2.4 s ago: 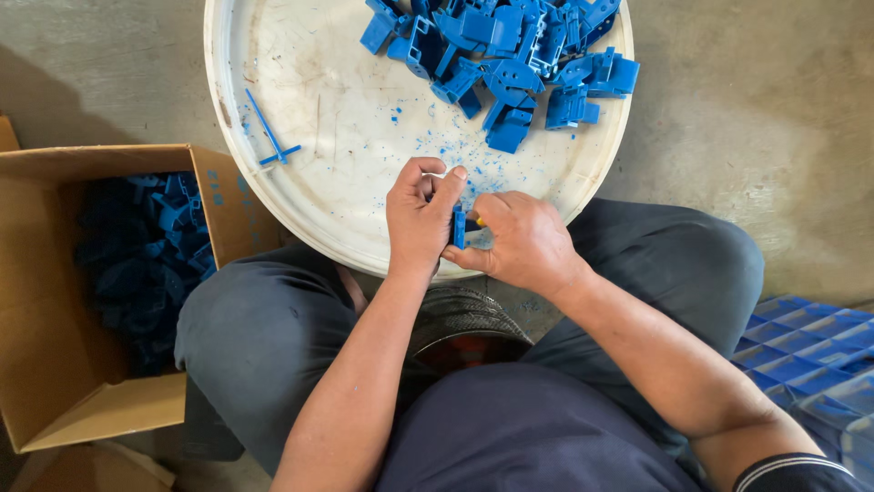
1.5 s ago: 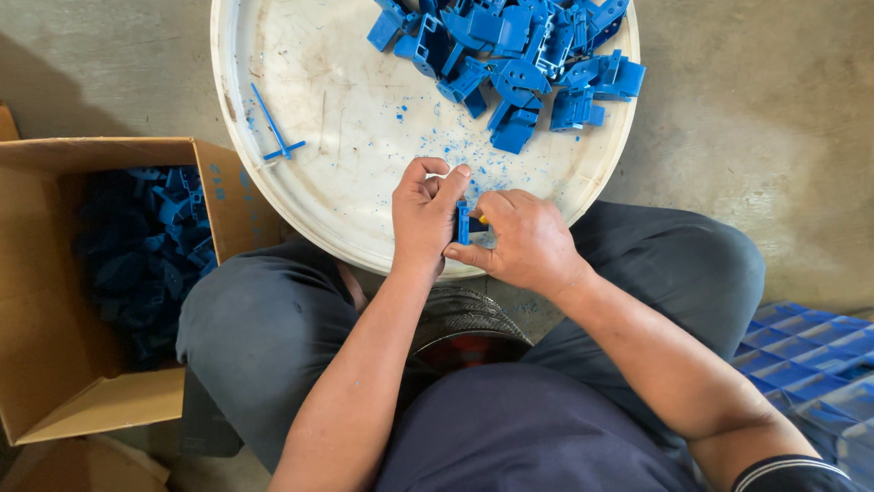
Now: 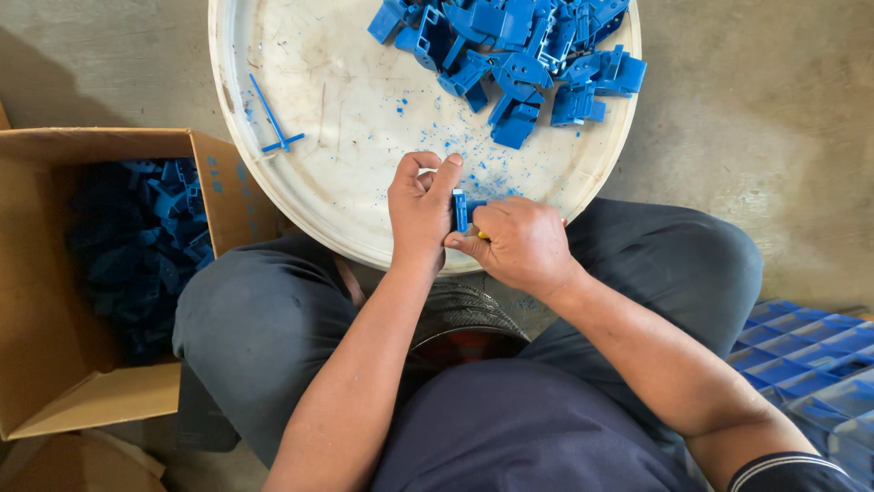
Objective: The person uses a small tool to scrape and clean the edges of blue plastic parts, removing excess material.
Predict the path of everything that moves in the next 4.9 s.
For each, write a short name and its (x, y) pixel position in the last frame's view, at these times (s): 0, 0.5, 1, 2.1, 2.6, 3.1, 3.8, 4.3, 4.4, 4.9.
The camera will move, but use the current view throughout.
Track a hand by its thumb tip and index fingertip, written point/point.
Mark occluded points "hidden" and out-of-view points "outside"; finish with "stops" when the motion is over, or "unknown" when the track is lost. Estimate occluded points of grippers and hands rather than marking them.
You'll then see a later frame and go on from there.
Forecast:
blue plastic housing part: (459, 212) (467, 209) (470, 208) (461, 186) (466, 183) (464, 184) (448, 209) stops
yellow utility knife: (483, 235) (505, 196) (502, 199) (505, 198) (499, 201) (497, 211) hidden hidden hidden hidden
left hand: (456, 160)/(443, 167) (454, 160)/(465, 191) (453, 162)/(465, 191) (452, 166)/(457, 174) (464, 180)/(460, 182) (470, 164)/(457, 170) (434, 159)/(437, 183) (440, 159)/(441, 186) stops
right hand: (447, 245)/(491, 239) (477, 203)/(493, 200) (459, 244)/(499, 197) (468, 213)/(499, 203) (465, 210)/(503, 215) (475, 209)/(501, 221) (467, 217)/(465, 211) stops

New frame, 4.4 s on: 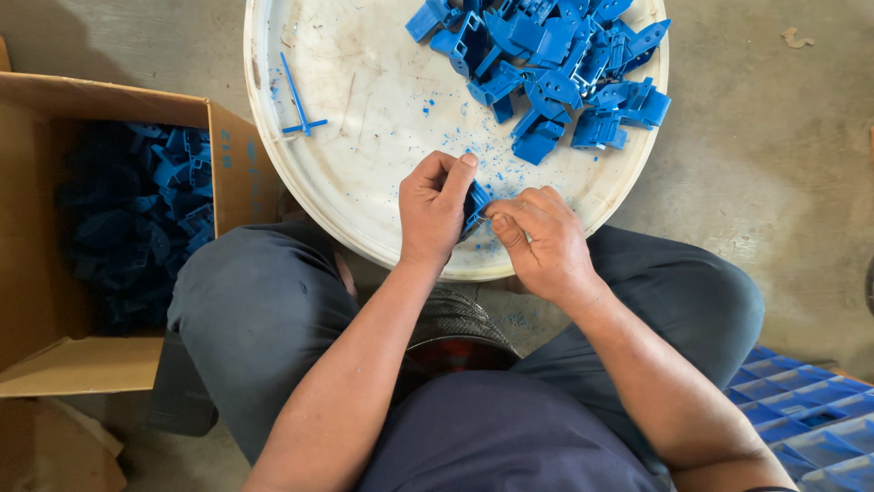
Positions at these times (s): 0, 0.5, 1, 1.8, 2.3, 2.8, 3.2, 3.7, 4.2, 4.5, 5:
yellow utility knife: hidden hidden hidden hidden (521, 205) (515, 213) (514, 216) (511, 216) (507, 218) stops
left hand: (470, 159)/(466, 186) (471, 159)/(465, 190) (475, 161)/(469, 192) (472, 162)/(465, 189) (479, 161)/(476, 187) (490, 168)/(480, 195) (494, 170)/(482, 197) (495, 168)/(480, 197) stops
right hand: (491, 219)/(490, 213) (492, 222)/(491, 214) (494, 223)/(493, 216) (514, 193)/(508, 177) (508, 213)/(507, 197) (472, 259)/(509, 211) (471, 264)/(510, 216) (467, 266)/(507, 218) (464, 264)/(507, 222) stops

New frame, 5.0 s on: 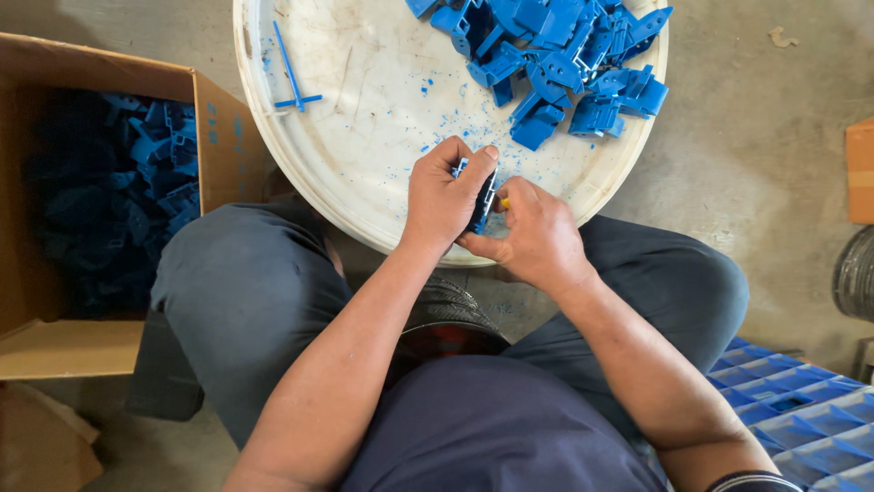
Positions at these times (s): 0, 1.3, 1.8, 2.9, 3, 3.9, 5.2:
blue plastic housing part: (481, 200) (480, 195) (479, 194) (479, 193) (478, 192) (483, 176) (478, 189)
yellow utility knife: (504, 204) (495, 224) (496, 219) (497, 218) (498, 221) (515, 207) (507, 199)
left hand: (492, 152)/(474, 181) (486, 146)/(469, 177) (486, 145)/(469, 174) (483, 142)/(469, 171) (482, 140)/(468, 171) (452, 135)/(461, 153) (481, 141)/(467, 168)
right hand: (461, 242)/(506, 208) (459, 235)/(499, 225) (461, 233)/(500, 220) (459, 233)/(501, 217) (460, 232)/(501, 223) (482, 207)/(513, 218) (465, 222)/(505, 199)

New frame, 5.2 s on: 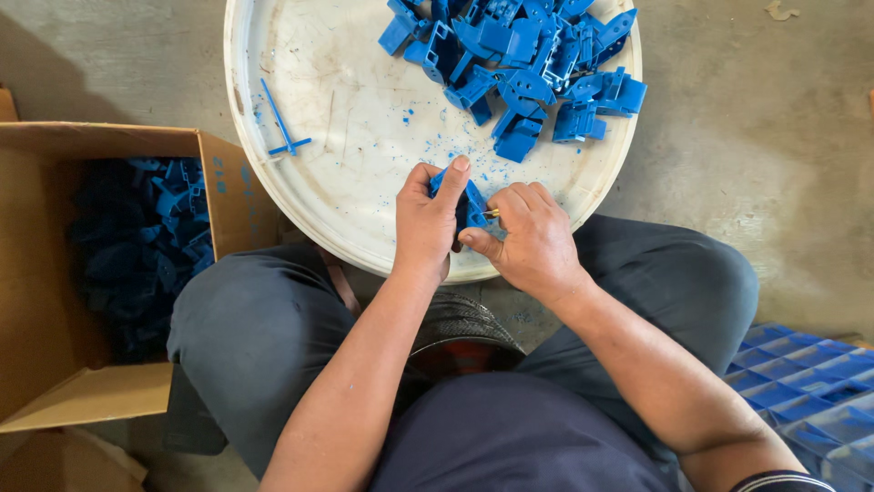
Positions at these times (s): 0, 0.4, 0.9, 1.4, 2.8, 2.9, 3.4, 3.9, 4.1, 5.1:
blue plastic housing part: (466, 206) (466, 206) (452, 229) (465, 195) (489, 163) (486, 157) (476, 131) (481, 132) (482, 130) (488, 134)
yellow utility knife: (494, 213) (496, 232) (488, 248) (521, 231) hidden hidden (531, 156) (529, 138) (525, 140) (508, 156)
left hand: (462, 161)/(453, 187) (466, 165)/(453, 188) (447, 183)/(439, 204) (475, 139)/(456, 160) (489, 100)/(477, 119) (487, 96)/(476, 114) (467, 71)/(461, 93) (457, 81)/(468, 96) (455, 80)/(469, 103) (498, 77)/(466, 101)
right hand: (456, 240)/(493, 213) (461, 238)/(495, 244) (455, 253)/(479, 255) (480, 199)/(495, 206) (512, 139)/(525, 134) (508, 145)/(521, 143) (489, 178)/(514, 136) (479, 168)/(515, 138) (480, 170)/(517, 140) (478, 176)/(509, 159)

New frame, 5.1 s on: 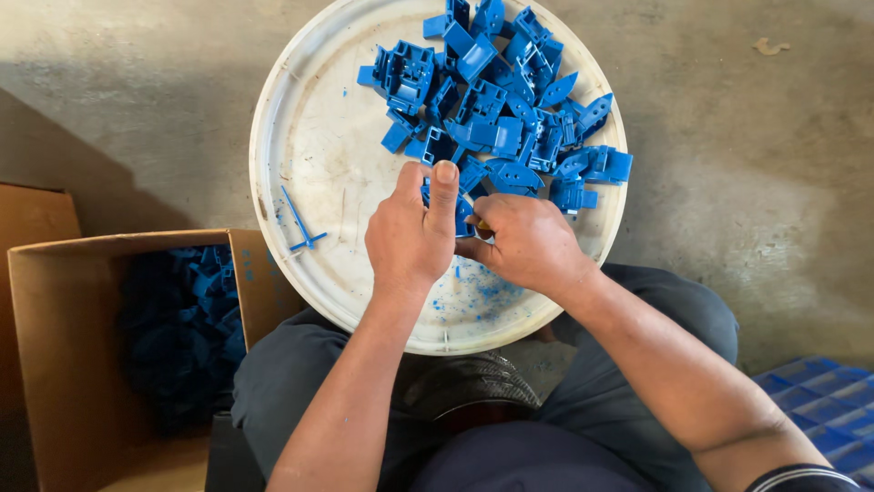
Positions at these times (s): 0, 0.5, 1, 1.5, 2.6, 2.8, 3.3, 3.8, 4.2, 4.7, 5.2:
blue plastic housing part: (455, 212) (457, 207) (450, 203) (468, 183) (478, 194) (474, 189) (475, 188) (480, 198) (480, 195) (406, 207) (441, 220)
yellow utility knife: (482, 225) (491, 225) (500, 224) (531, 217) (545, 203) (545, 195) (548, 193) (548, 197) (542, 203) (468, 198) (486, 221)
left hand: (449, 168)/(438, 184) (451, 165)/(435, 177) (421, 171)/(433, 183) (479, 166)/(456, 152) (485, 183)/(465, 159) (485, 178)/(461, 159) (486, 179)/(450, 159) (485, 178)/(476, 189) (482, 180)/(473, 186) (405, 176)/(394, 179) (432, 181)/(421, 191)
right hand: (456, 247)/(484, 228) (456, 248)/(486, 246) (465, 248)/(488, 235) (504, 200)/(505, 203) (535, 172)/(530, 169) (532, 165)/(530, 160) (520, 188)/(527, 175) (537, 165)/(536, 174) (532, 166)/(530, 182) (452, 208)/(450, 200) (457, 234)/(466, 225)

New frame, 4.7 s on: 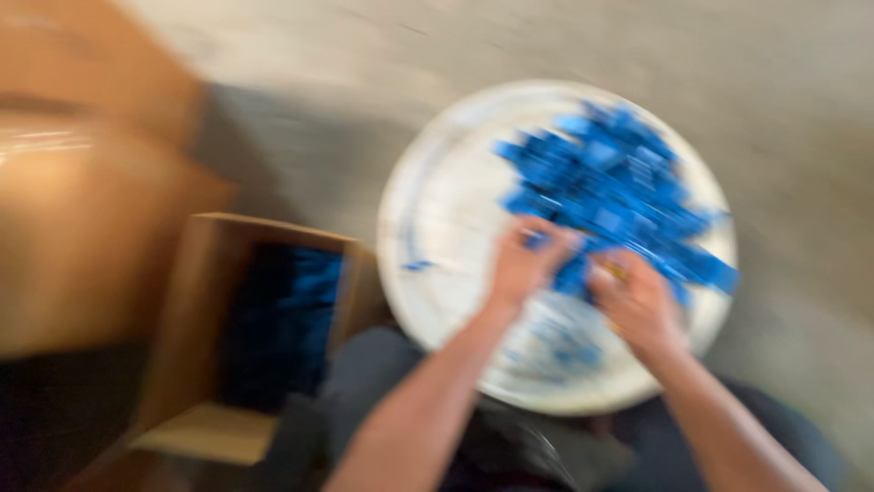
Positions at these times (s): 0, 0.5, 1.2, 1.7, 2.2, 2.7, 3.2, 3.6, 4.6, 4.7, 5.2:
blue plastic housing part: (565, 264) (598, 281) (604, 283) (610, 279) (610, 279) (610, 272) (623, 271) (609, 271) (618, 281) (602, 267) (577, 265)
yellow utility knife: (617, 276) (634, 298) (661, 305) (651, 306) (637, 309) (635, 326) (627, 332) (635, 332) (645, 326) (654, 326) (597, 317)
left hand: (574, 239)/(563, 239) (601, 247)/(588, 253) (586, 239)/(590, 257) (590, 233)/(589, 255) (589, 240)/(588, 248) (586, 239)/(586, 246) (598, 247)/(596, 246) (582, 242)/(583, 247) (601, 246)/(612, 268) (587, 235)/(597, 257) (565, 229)/(564, 237)
right hand: (600, 280)/(598, 273) (605, 299)/(613, 296) (623, 312)/(630, 294) (612, 313)/(629, 287) (605, 316)/(609, 307) (613, 302)/(614, 302) (623, 304)/(620, 299) (621, 307)/(624, 299) (631, 290)/(629, 288) (651, 300)/(646, 279) (599, 327)/(580, 317)

